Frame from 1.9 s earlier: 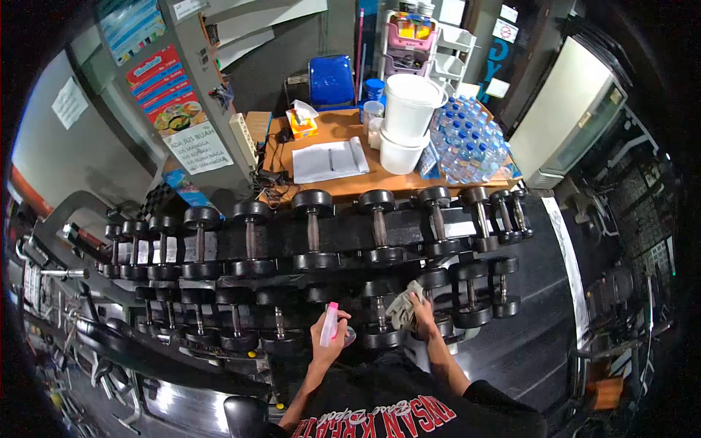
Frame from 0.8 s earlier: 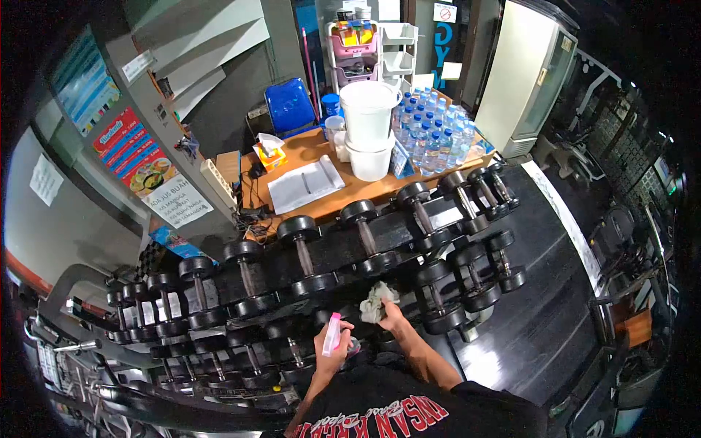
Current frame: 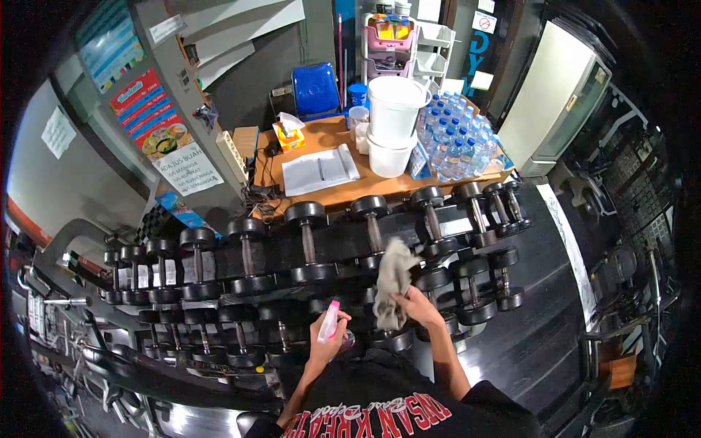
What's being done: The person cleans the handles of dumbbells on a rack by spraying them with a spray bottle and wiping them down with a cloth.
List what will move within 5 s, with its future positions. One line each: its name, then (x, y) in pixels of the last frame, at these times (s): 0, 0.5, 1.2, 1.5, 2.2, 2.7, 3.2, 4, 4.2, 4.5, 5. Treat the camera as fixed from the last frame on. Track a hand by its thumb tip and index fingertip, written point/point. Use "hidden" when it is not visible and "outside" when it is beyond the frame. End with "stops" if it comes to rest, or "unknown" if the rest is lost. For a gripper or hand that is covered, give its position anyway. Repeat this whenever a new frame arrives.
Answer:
spray bottle with pink nozzle: (332, 325) (333, 341) (342, 362) (355, 357) (361, 340) (360, 347) (370, 347) (359, 346) (356, 343) (353, 346) (357, 349)
light grey cloth: (393, 283) (386, 305) (391, 330) (395, 332) (376, 293) (360, 294) (403, 281) hidden hidden hidden hidden
left hand: (345, 317)/(347, 316) (350, 332)/(350, 326) (356, 358)/(357, 353) (368, 352)/(369, 347) (369, 334)/(369, 330) (368, 341)/(368, 338) (378, 342)/(377, 338) (366, 339)/(365, 335) (364, 336)/(363, 334) (361, 339)/(359, 335) (366, 341)/(364, 339)
right hand: (395, 290)/(388, 281) (410, 293)/(412, 276) (418, 313)/(394, 306) (413, 309)/(390, 310) (383, 297)/(379, 283) (359, 305)/(354, 296) (398, 288)/(405, 277) (372, 270)/(373, 264) (375, 273)/(375, 267) (375, 272)/(376, 266) (383, 272)/(383, 265)

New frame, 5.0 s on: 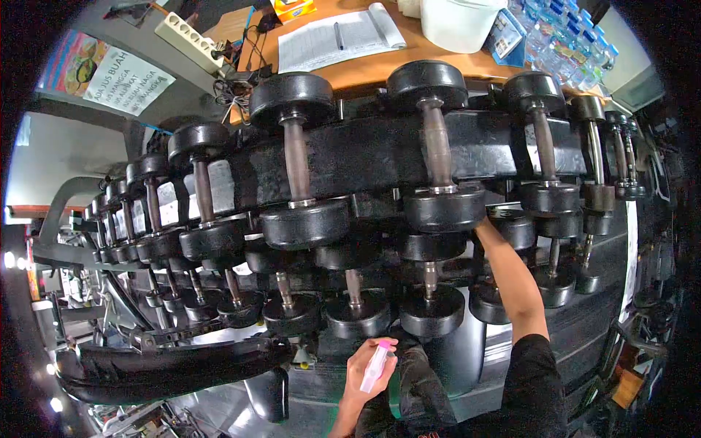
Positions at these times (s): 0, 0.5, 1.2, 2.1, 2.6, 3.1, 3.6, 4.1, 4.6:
spray bottle with pink nozzle: (376, 366) (395, 355) (385, 365) (331, 375) (324, 381) (333, 368) (355, 352) (351, 347) (372, 358)
light grey cloth: hidden hidden (449, 239) (451, 269) (397, 260) (497, 294) (407, 242) (476, 248) (424, 271)
left hand: (393, 352)/(390, 347) (413, 342)/(412, 337) (405, 357)/(406, 353) (349, 372)/(351, 366) (343, 376)/(346, 371) (354, 364)/(355, 361) (373, 344)/(376, 344) (369, 338)/(371, 338) (390, 351)/(392, 350)
right hand: (439, 209)/(440, 195) (448, 219)/(446, 203) (442, 249)/(446, 229) (452, 264)/(444, 260) (410, 251)/(404, 244) (513, 295)/(503, 281) (400, 267)/(394, 255) (473, 258)/(475, 250) (430, 282)/(428, 272)

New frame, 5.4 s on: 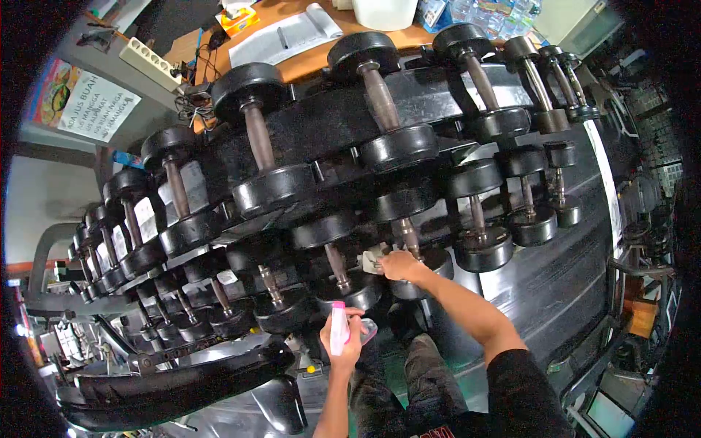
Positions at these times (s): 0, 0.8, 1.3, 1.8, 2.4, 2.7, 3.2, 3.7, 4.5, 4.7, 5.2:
spray bottle with pink nozzle: (343, 327) (345, 337) (340, 334) (348, 340) (337, 354) (336, 359) (377, 383) (392, 391) (402, 394) (398, 393) (384, 391)
light grey cloth: (375, 260) (428, 247) (413, 239) (393, 274) (425, 269) (475, 270) (401, 289) (404, 296) (398, 279) (420, 282) (426, 301)
left hand: (356, 313)/(357, 311) (360, 322)/(359, 321) (355, 323)/(355, 319) (363, 328)/(362, 325) (355, 346)/(356, 344) (352, 351)/(353, 349) (388, 372)/(388, 370) (404, 380)/(404, 378) (414, 381)/(414, 381) (411, 381)/(410, 380) (397, 380)/(397, 380)
right hand: (382, 268)/(384, 262) (434, 248)/(432, 242) (428, 244)/(427, 238) (403, 273)/(402, 263) (439, 269)/(441, 254) (481, 275)/(482, 269) (408, 305)/(395, 299) (418, 306)/(406, 304) (388, 299)/(385, 293) (429, 299)/(418, 292) (440, 284)/(431, 282)

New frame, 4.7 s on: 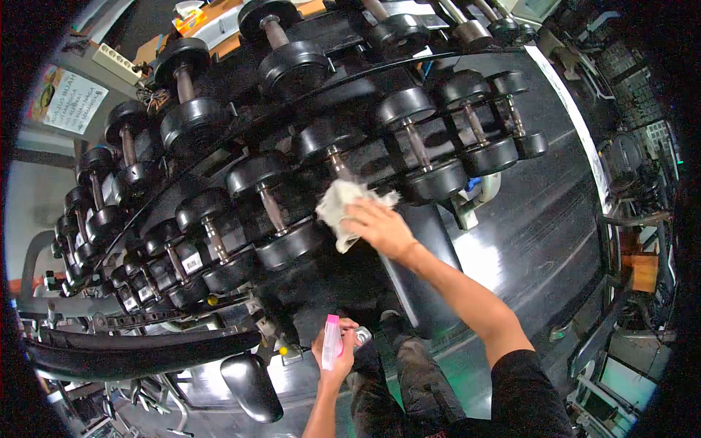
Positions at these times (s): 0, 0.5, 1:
spray bottle with pink nozzle: (335, 342) (321, 341) (318, 347)
light grey cloth: (348, 209) (381, 251) (383, 240)
left hand: (350, 327)/(349, 324) (337, 328)/(336, 327) (333, 334)/(330, 332)
right hand: (364, 229)/(349, 220) (393, 230)/(384, 230) (395, 225)/(388, 220)

